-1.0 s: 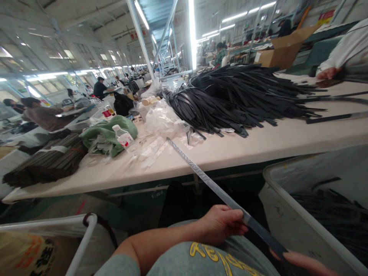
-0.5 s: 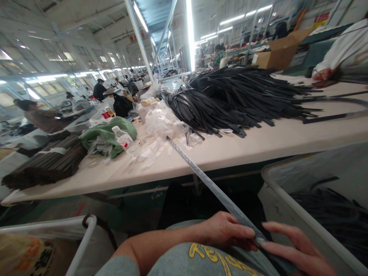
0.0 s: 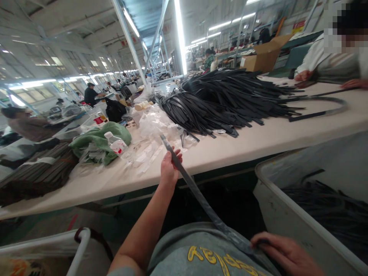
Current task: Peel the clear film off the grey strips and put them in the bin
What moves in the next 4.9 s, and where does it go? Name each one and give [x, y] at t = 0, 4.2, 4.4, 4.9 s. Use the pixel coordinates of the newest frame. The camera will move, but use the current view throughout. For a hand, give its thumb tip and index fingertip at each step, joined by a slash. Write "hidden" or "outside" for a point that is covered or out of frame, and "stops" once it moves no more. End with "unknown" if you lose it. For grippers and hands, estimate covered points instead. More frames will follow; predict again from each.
dark grey strip: hidden [227, 194] [227, 198] [219, 197]
left hand: [170, 151]/[174, 149] [157, 221]/[160, 232] [132, 180]/[139, 187] [137, 170]/[138, 171]
right hand: [261, 243]/[255, 249] [222, 192]/[222, 194] [221, 196]/[222, 200] [216, 198]/[217, 204]

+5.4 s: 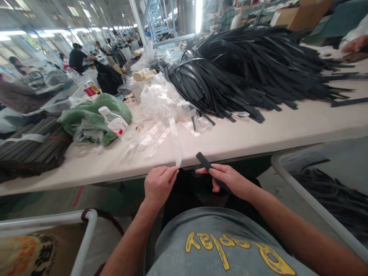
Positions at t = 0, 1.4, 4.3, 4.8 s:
dark grey strip: [210, 169] [211, 177] [268, 212] [262, 215]
clear plastic film sleeve: [176, 144] [189, 150] [234, 184] [243, 197]
left hand: [176, 171]/[176, 170] [198, 158]/[198, 163] [285, 225]/[280, 227] [299, 251]/[297, 248]
right hand: [208, 169]/[199, 172] [217, 183]/[215, 194] unknown

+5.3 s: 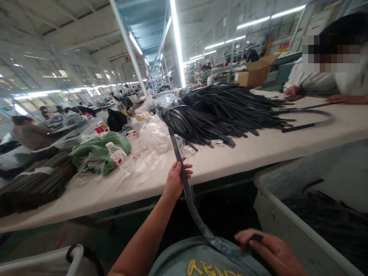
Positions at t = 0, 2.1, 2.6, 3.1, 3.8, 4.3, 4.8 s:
dark grey strip: [195, 215] outside hidden hidden hidden hidden hidden
clear plastic film sleeve: [191, 205] [362, 179] hidden hidden hidden hidden hidden
clear plastic film sleeve: hidden hidden [152, 164] [150, 169] [164, 186] [164, 188] [176, 173]

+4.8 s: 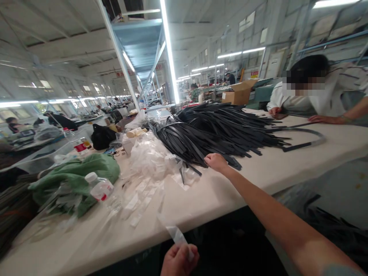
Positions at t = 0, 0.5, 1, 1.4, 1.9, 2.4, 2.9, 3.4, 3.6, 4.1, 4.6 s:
clear plastic film sleeve: [183, 214] [198, 190] [196, 207] [193, 230] [188, 234] [183, 239] [198, 237] [215, 239] [212, 248] [210, 250] [214, 248]
dark grey strip: [197, 153] [232, 220] outside [223, 255] [229, 268] outside outside outside outside outside outside
right hand: [203, 159]/[205, 161] outside outside [233, 272]/outside outside outside/[244, 275] outside/[257, 275] outside/[262, 275] outside outside outside

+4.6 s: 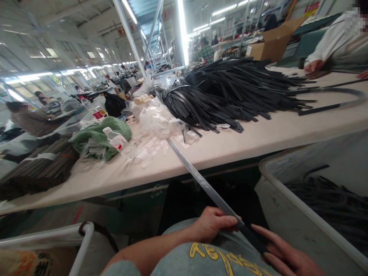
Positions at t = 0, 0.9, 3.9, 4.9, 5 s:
clear plastic film sleeve: [201, 181] [208, 178] hidden hidden hidden
dark grey strip: [227, 210] [223, 195] hidden hidden hidden
clear plastic film sleeve: hidden hidden [182, 130] [185, 149] [185, 158]
left hand: [238, 222]/[240, 223] [239, 211]/[240, 213] [190, 136]/[190, 138] [188, 163]/[191, 164] [187, 175]/[192, 176]
right hand: [258, 245]/[245, 223] [253, 228]/[244, 222] unknown

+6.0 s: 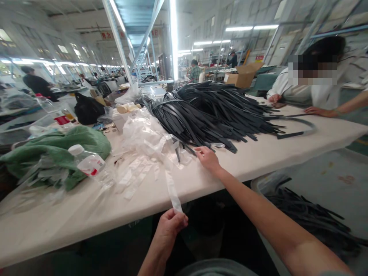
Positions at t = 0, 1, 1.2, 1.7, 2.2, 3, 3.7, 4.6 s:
clear plastic film sleeve: [173, 192] [188, 165] [184, 159] [196, 181] [183, 181] [183, 180] [193, 206] [208, 220]
dark grey strip: [187, 148] [219, 202] [254, 228] [221, 225] [223, 220] [214, 222] [235, 248] [243, 259]
left hand: [184, 212]/[184, 217] [197, 173]/[199, 173] [189, 171]/[191, 170] [215, 201]/[213, 202] [190, 190]/[193, 190] [200, 204]/[203, 204] [217, 229]/[223, 228] [259, 272]/[256, 262]
right hand: [194, 154]/[193, 154] [250, 233]/[252, 244] unknown

